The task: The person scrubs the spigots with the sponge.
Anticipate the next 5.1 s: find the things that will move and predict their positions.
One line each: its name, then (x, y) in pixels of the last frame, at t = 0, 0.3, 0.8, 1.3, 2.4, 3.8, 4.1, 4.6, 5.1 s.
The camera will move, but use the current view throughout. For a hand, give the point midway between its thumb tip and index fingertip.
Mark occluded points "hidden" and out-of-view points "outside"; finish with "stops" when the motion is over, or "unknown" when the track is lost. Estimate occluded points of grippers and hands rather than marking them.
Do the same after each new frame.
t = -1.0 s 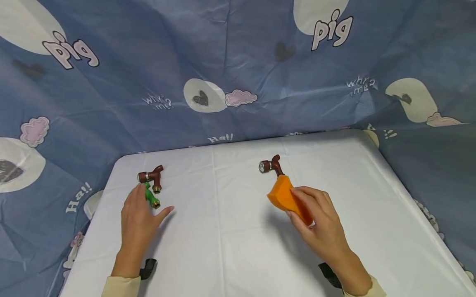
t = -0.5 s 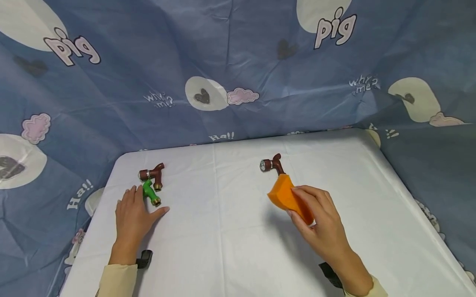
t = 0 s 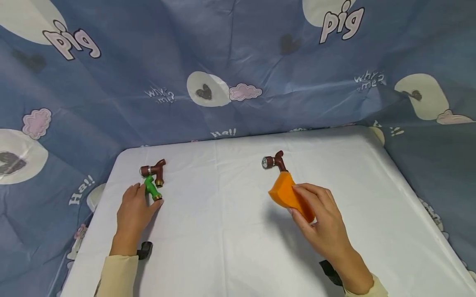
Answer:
orange sponge: (288, 195) (288, 195) (288, 195) (283, 197) (246, 202) (252, 185) (260, 187) (258, 193) (224, 209)
green spigot: (152, 187) (152, 187) (144, 186) (154, 173) (219, 179) (226, 186) (226, 184) (223, 183) (232, 185)
left hand: (148, 195) (147, 195) (140, 195) (148, 178) (204, 183) (216, 188) (213, 187) (210, 185) (213, 197)
right hand: (287, 198) (287, 198) (286, 199) (282, 201) (248, 205) (253, 191) (259, 193) (258, 199) (229, 212)

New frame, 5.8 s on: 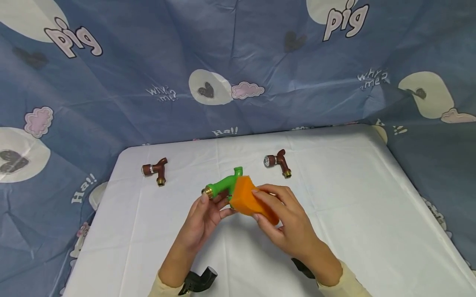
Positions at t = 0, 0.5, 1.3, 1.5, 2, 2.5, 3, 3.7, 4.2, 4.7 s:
orange sponge: (249, 200) (265, 198) (247, 208) (247, 201) (249, 201) (269, 200) (259, 202) (263, 206) (273, 206) (249, 216)
green spigot: (227, 183) (230, 184) (229, 195) (225, 199) (227, 197) (237, 194) (237, 207) (241, 203) (242, 206) (252, 192)
left hand: (216, 187) (218, 188) (223, 201) (228, 198) (226, 194) (223, 195) (235, 207) (234, 211) (236, 214) (241, 218)
right hand: (249, 203) (268, 198) (244, 204) (244, 196) (247, 203) (266, 202) (259, 206) (261, 208) (271, 208) (248, 217)

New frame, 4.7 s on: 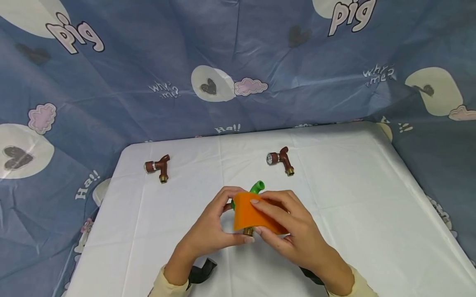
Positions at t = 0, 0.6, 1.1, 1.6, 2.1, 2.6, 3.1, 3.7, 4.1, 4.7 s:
orange sponge: (252, 214) (273, 203) (271, 197) (251, 223) (269, 190) (287, 188) (258, 212) (288, 188) (261, 211) (261, 207)
green spigot: (255, 190) (244, 200) (249, 201) (254, 196) (254, 207) (257, 203) (261, 195) (260, 205) (261, 232) (261, 230)
right hand: (251, 215) (269, 205) (270, 201) (248, 223) (267, 195) (283, 191) (255, 213) (284, 191) (259, 212) (257, 210)

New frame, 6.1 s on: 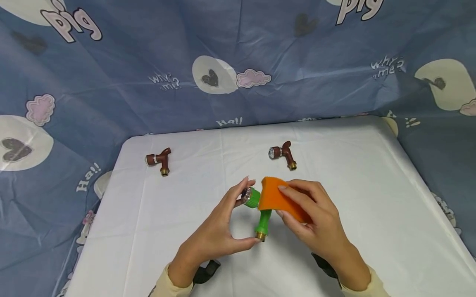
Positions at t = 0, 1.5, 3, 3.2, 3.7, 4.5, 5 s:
orange sponge: (277, 198) (287, 190) (266, 222) (256, 221) (266, 209) (261, 220) (274, 211)
green spigot: (260, 210) (261, 205) (254, 191) (260, 193) (248, 194) (246, 196) (230, 187)
left hand: (249, 210) (243, 207) (238, 189) (245, 193) (235, 192) (232, 195) (217, 189)
right hand: (273, 203) (283, 194) (266, 225) (255, 225) (264, 213) (258, 223) (269, 215)

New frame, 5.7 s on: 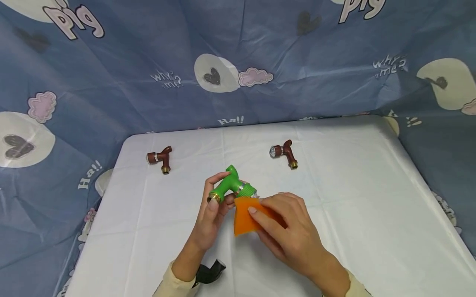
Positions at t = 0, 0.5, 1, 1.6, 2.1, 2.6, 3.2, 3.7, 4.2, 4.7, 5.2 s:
orange sponge: (250, 218) (271, 201) (263, 196) (265, 216) (260, 181) (294, 168) (322, 179) (318, 184) (314, 186) (311, 187) (307, 191)
green spigot: (231, 183) (228, 178) (226, 175) (221, 178) (252, 209) (254, 192) (257, 157) (261, 151) stops
left hand: (218, 184) (215, 178) (212, 178) (214, 183) (245, 217) (250, 205) (251, 166) (255, 159) (255, 157) (193, 152) (164, 162)
right hand: (249, 217) (269, 199) (262, 195) (259, 212) (258, 183) (289, 169) (315, 179) (311, 185) (306, 186) (304, 189) (301, 195)

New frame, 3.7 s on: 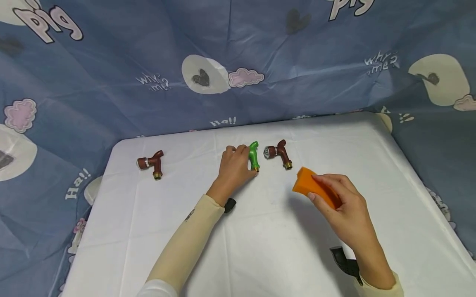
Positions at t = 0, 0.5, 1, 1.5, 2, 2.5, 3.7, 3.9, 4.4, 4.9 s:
orange sponge: (312, 186) (308, 188) (306, 190) (302, 194) (303, 192) (286, 197) (244, 198) (257, 190) (277, 180) (265, 210)
brown spigot: (154, 162) (154, 162) (154, 162) (154, 162) (156, 158) (172, 139) (220, 209) (230, 204) (240, 196) (240, 195)
left hand: (248, 161) (249, 159) (185, 156) (156, 168) (157, 172) (169, 144) (230, 198) stops
right hand: (306, 187) (301, 189) (299, 192) (296, 198) (298, 196) (282, 200) (242, 202) (253, 194) (274, 185) (265, 213)

